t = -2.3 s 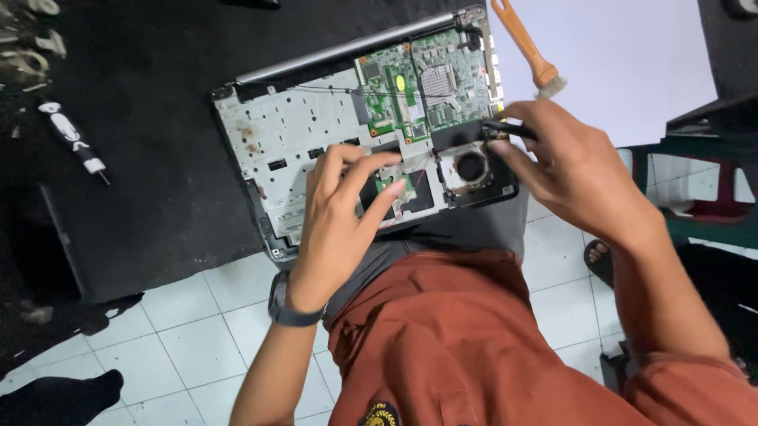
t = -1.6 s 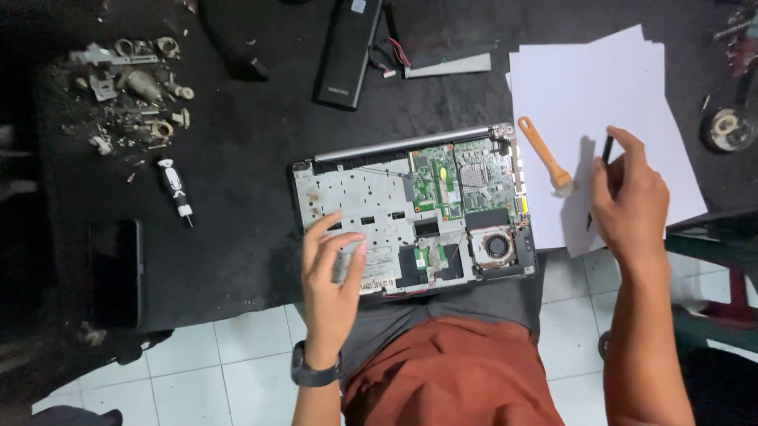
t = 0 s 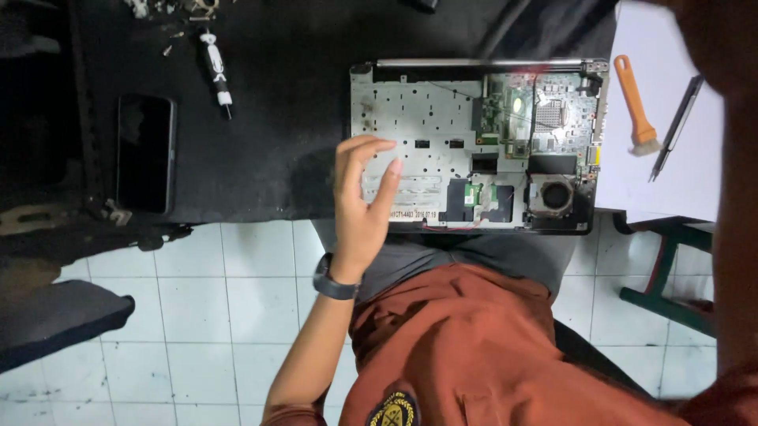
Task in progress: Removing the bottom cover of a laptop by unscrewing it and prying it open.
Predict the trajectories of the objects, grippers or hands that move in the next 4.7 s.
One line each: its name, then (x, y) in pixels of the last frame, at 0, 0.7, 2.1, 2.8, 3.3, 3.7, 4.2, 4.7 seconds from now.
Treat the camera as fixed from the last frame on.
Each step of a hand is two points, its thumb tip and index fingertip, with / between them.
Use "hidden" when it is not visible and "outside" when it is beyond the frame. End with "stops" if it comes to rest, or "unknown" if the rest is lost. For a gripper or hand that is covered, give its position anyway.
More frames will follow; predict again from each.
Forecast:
flat black laptop battery: hidden (412, 187) (422, 177) stops
left hand: (396, 161)/(394, 149) (370, 234)/(351, 171) (435, 179)/(434, 138) (442, 185)/(437, 140) (445, 188)/(442, 141) (445, 185)/(442, 139) (442, 180)/(440, 139) (440, 178)/(436, 139)

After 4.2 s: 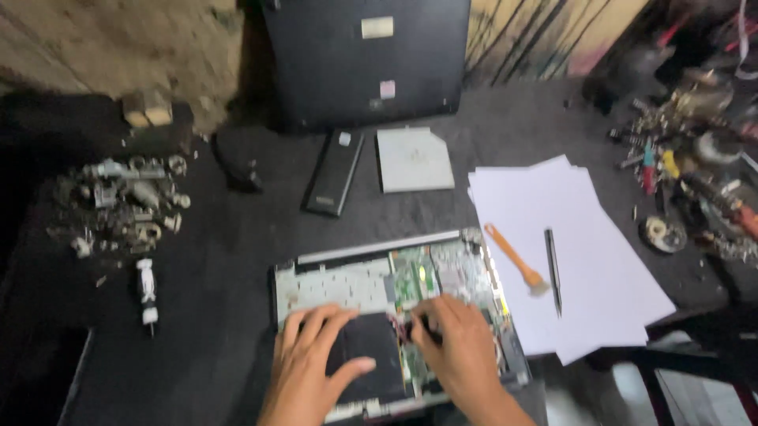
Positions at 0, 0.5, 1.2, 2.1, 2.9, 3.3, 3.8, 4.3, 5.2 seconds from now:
left hand: (369, 349)/(361, 309) (368, 347)/(359, 309) (368, 357)/(357, 309) (388, 311)/(386, 302) (396, 307)/(393, 303) stops
right hand: (415, 317)/(415, 312) (416, 316)/(414, 314) (414, 313)/(415, 311) (422, 302)/(416, 298) stops

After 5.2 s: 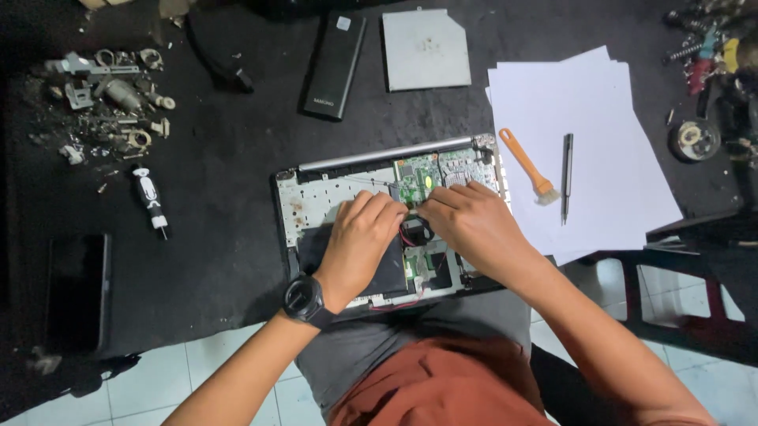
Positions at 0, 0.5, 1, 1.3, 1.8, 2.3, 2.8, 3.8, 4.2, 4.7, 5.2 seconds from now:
black laptop bottom cover: (351, 6) (351, 6) (351, 6) (351, 6) outside outside (626, 16) (413, 232) (412, 235) (412, 235) (411, 228)
left hand: (402, 220)/(402, 216) (394, 266)/(378, 224) (398, 274)/(381, 221) (397, 268)/(387, 223) (392, 262)/(385, 226) (392, 262)/(386, 228) (325, 251)/(334, 246) (335, 263)/(295, 243) (338, 260)/(295, 238) (335, 257)/(293, 238) (323, 298)/(280, 269)
right hand: (432, 212)/(426, 215) (501, 204)/(493, 195) (506, 207)/(498, 200) (526, 97)/(522, 98) outside outside (691, 124)/(717, 92) (504, 239)/(532, 236) (499, 233)/(532, 235) (495, 234)/(530, 231) (504, 229)/(524, 217)

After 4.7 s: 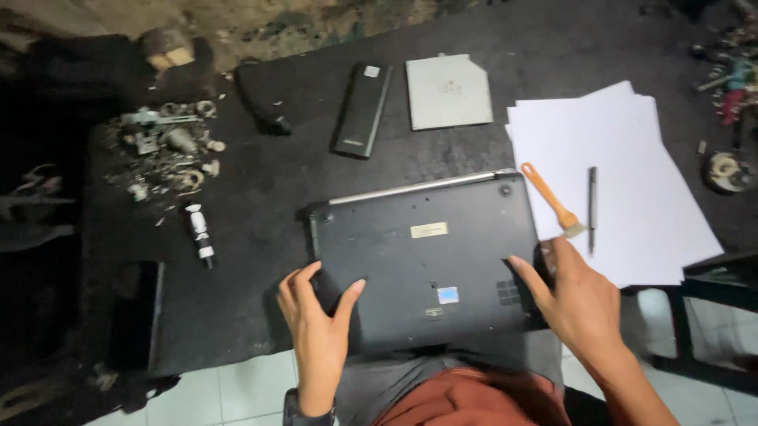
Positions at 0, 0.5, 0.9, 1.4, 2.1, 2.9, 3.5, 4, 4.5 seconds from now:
laptop with silver hinge: (429, 263) (429, 263) (429, 263) (430, 259) (432, 288) (420, 275) (432, 291) (420, 292) (418, 298)
black laptop bottom cover: (430, 265) (427, 259) (431, 259) (429, 260) (431, 288) (420, 274) (432, 290) (424, 299) (422, 309)
left hand: (358, 284)/(319, 266) (347, 323)/(307, 294) (345, 331)/(311, 299) (324, 346)/(350, 355) (327, 352)/(342, 360) (329, 347)/(329, 339) (332, 370)/(329, 360) unknown
right hand: (514, 263)/(550, 260) (522, 259)/(544, 247) (525, 260)/(542, 239) (547, 293)/(570, 275) (545, 319)/(528, 297) (519, 188)/(501, 182) (510, 180)/(526, 202) (527, 230)/(520, 164) (531, 247)/(512, 194)

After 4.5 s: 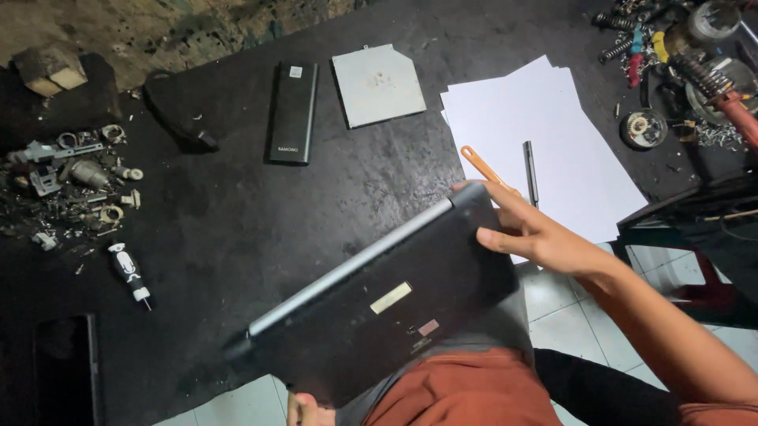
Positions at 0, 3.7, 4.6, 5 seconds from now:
laptop with silver hinge: (381, 298) (419, 274) (359, 248) (368, 259)
black laptop bottom cover: (388, 308) (419, 277) (359, 248) (368, 259)
left hand: (299, 393)/(300, 371) (311, 361)/(303, 330) (272, 335)/(272, 309) (288, 334)/(277, 323)
right hand: (478, 232)/(453, 182) (492, 184)/(499, 168) (468, 265)/(492, 219) (492, 277)/(492, 265)

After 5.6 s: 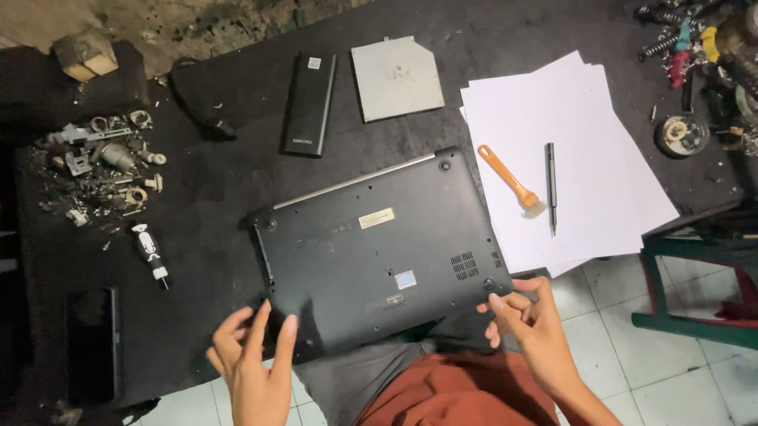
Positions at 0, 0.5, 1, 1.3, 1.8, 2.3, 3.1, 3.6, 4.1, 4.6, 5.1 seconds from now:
slim black screwdriver: (552, 188) (554, 180) (552, 149) (506, 113) (485, 128) (481, 136) (497, 116) (497, 118) (490, 126) (551, 229) (524, 235)
left hand: (292, 327)/(268, 302) (320, 243)/(268, 205) (321, 237)/(271, 203) (319, 237)/(271, 204) (319, 236)/(270, 202) (321, 235)/(272, 202) (321, 237)/(272, 203) (321, 237)/(272, 202) (321, 237)/(272, 203) (321, 241)/(271, 203) (321, 247)/(274, 208)
right hand: (498, 302)/(515, 294) (556, 204)/(570, 208) (548, 174)/(564, 141) (484, 134)/(562, 75) (464, 149)/(521, 106) (465, 149)/(506, 128) (467, 136)/(533, 84) (471, 135)/(533, 84) (468, 144)/(525, 98) (519, 237)/(591, 213) (497, 241)/(550, 230)

